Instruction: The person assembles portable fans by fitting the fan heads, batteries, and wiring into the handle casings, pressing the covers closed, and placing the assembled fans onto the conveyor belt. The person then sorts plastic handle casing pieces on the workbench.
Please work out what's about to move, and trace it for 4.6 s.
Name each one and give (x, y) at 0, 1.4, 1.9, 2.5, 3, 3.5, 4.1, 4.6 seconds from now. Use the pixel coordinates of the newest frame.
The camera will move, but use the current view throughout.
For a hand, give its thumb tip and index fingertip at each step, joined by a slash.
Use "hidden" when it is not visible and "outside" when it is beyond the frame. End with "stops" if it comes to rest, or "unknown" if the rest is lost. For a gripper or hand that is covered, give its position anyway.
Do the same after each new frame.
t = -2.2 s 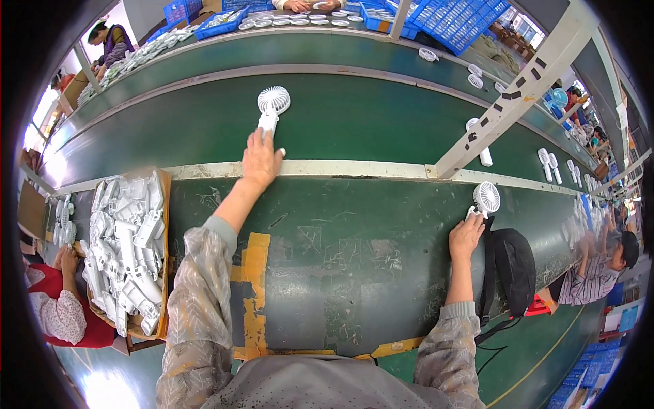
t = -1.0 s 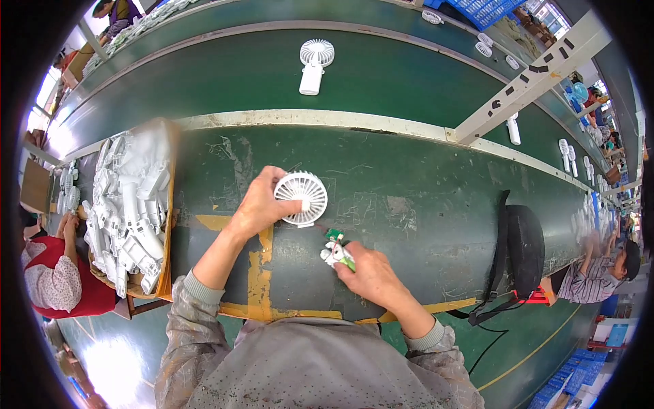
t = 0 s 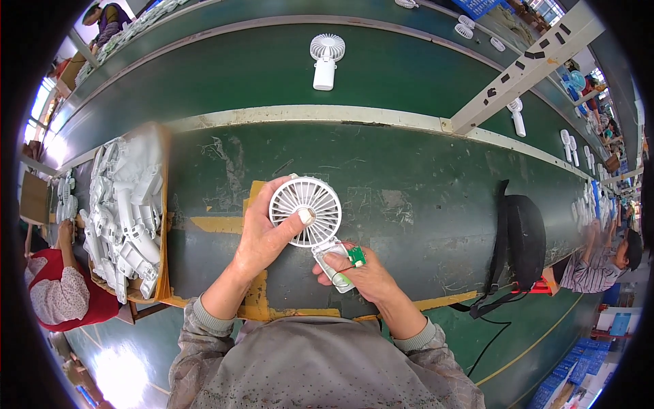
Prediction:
white handheld fan with green battery: (315, 227) (335, 206) (339, 209) (331, 210) stops
left hand: (309, 214)/(295, 180) (329, 242)/(329, 227) (329, 242)/(327, 241) (317, 237)/(317, 234) (315, 235)/(316, 232) (317, 238)/(324, 224) (315, 248)/(330, 230) (319, 250)/(330, 232)
right hand: (325, 254)/(318, 254) (344, 217)/(337, 226) (346, 221)/(338, 226) (350, 216)/(328, 225) (341, 223)/(325, 227) (342, 224)/(326, 227) (330, 243)/(323, 228) (331, 242)/(324, 227)

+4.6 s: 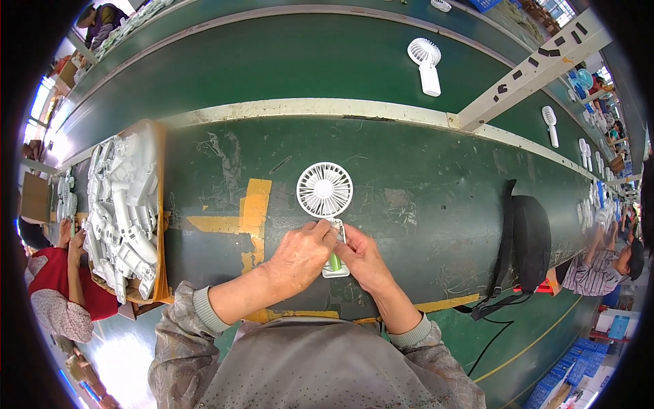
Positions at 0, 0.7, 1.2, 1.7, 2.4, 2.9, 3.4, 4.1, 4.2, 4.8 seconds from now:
white plastic handle cover: hidden hidden hidden hidden (226, 194) (285, 235) (298, 233) (293, 222) stops
left hand: (318, 251)/(330, 233) (320, 236)/(332, 218) (321, 251)/(323, 245) (315, 258)/(328, 242) (223, 209)/(216, 184) (278, 259)/(266, 239) (293, 258)/(283, 232) (315, 249)/(317, 239) (320, 251)/(324, 242) (290, 252)/(286, 228)
right hand: (331, 243)/(325, 226) (337, 225)/(325, 232) (338, 227)/(326, 225) (346, 225)/(337, 221) (341, 223)/(328, 221) (337, 226)/(325, 224) stops

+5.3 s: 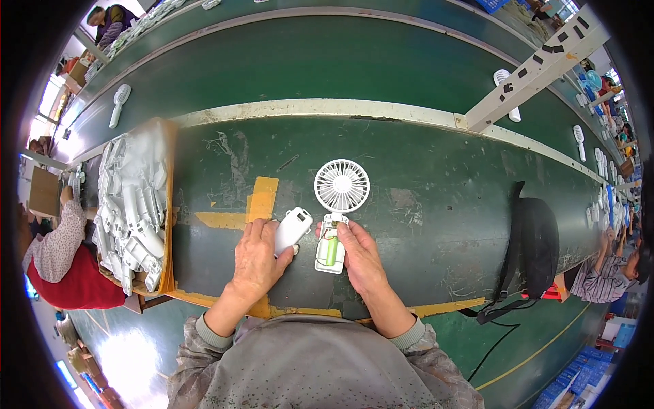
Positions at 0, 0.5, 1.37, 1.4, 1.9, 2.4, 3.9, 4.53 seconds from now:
white handheld fan with green battery: (338, 209) (340, 206) (333, 209) (331, 209) (325, 213) (347, 217) (317, 38) (433, 47)
white plastic handle cover: (291, 231) (320, 243) (327, 244) (326, 244) (323, 248) (324, 255) (307, 57) (439, 67)
left hand: (288, 251)/(274, 226) (321, 268)/(300, 229) (326, 271)/(310, 234) (327, 272)/(311, 234) (330, 274)/(313, 236) (335, 271)/(326, 253) (303, 78)/(285, 60) (280, 261)/(276, 232)
right hand: (342, 225)/(329, 221) (340, 243)/(329, 218) (333, 254)/(325, 219) (333, 254)/(325, 219) (331, 239)/(327, 222) (342, 246)/(338, 219) (312, 212)/(308, 204) (312, 210)/(307, 205)

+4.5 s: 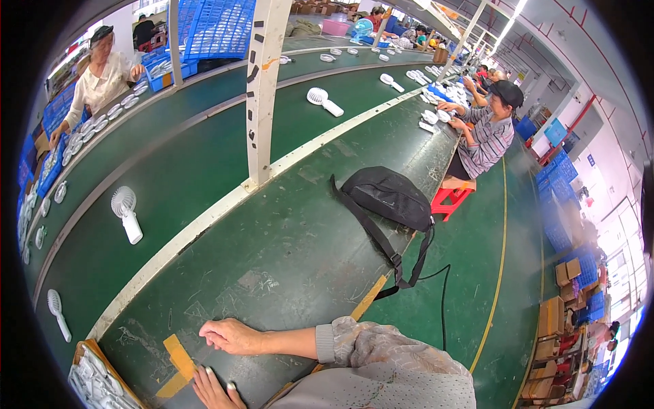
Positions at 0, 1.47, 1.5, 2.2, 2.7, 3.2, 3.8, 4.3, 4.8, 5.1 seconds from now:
left hand: (229, 383)/(207, 368) (237, 407)/(228, 397) (237, 408)/(227, 397) outside (154, 408)/outside outside outside/(113, 408) (132, 404)/(112, 404) stops

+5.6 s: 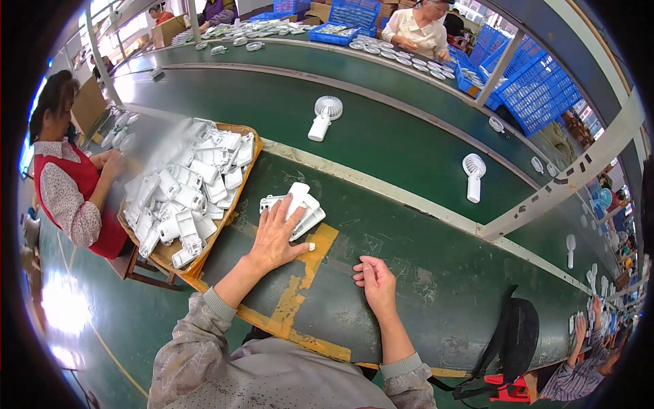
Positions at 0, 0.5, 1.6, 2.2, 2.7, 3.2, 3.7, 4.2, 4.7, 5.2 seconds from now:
white plastic handle cover: hidden hidden hidden hidden hidden (310, 213) (290, 207) (314, 214) (294, 205) (294, 205)
white plastic handle cover: hidden hidden (299, 213) (299, 213) (299, 213) hidden hidden hidden (273, 227) (261, 238)
white plastic handle cover: hidden hidden hidden hidden hidden (324, 237) (292, 246) stops
white plastic handle cover: hidden hidden hidden hidden (351, 268) (348, 277) (342, 273) stops
left hand: (306, 249)/(299, 209) (294, 254)/(278, 212) (279, 203)/(266, 170) (348, 275)/(359, 239) (348, 247)/(349, 218) (327, 214)/(312, 203) (308, 204)/(288, 201) (323, 219)/(305, 211) (282, 217)/(280, 212) (257, 207)/(254, 224)
right hand: (365, 265)/(361, 259) (368, 265)/(364, 260) (365, 264)/(360, 259) (356, 268)/(363, 247) (363, 261)/(364, 263) (362, 268)/(368, 267) (358, 273)/(361, 270) stops

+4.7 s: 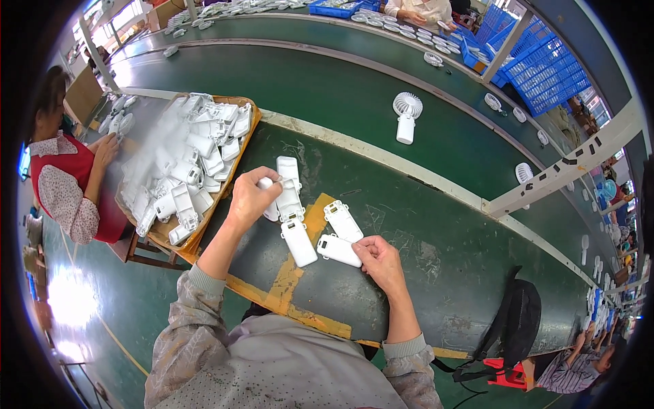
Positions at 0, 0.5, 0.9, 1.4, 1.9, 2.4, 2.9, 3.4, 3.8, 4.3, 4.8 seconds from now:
white plastic handle cover: (268, 197) (256, 210) (253, 230) (247, 226) (247, 226) (252, 226) (242, 220) stops
white plastic handle cover: (289, 201) (289, 201) (289, 201) (289, 201) (289, 201) (289, 201) (298, 253) (286, 232) (277, 231) stops
white plastic handle cover: (298, 243) (298, 243) (298, 243) (297, 258) (248, 244) (251, 230) (244, 226) stops
white plastic handle cover: (343, 222) (343, 222) (343, 222) (343, 222) (343, 222) (343, 222) (343, 222) (347, 216) (368, 207) (298, 234) (288, 229)
left hand: (278, 188)/(277, 183) (253, 179)/(250, 196) (249, 214)/(241, 208) (305, 256)/(284, 229) (251, 250)/(264, 221) (251, 243)/(260, 212) (294, 266)/(302, 241) (281, 232)/(281, 218) (270, 255)/(274, 249) (312, 255)/(306, 214) (290, 249)/(285, 220)
right hand: (355, 247)/(358, 247) (359, 245)/(362, 247) (362, 243)/(365, 245) (359, 244)/(362, 245) (361, 244)/(363, 245) (360, 245)/(363, 245) (357, 247)/(361, 244) (361, 233)/(370, 220) (378, 219)/(382, 215) (331, 257)/(332, 245) (331, 263)/(344, 245)

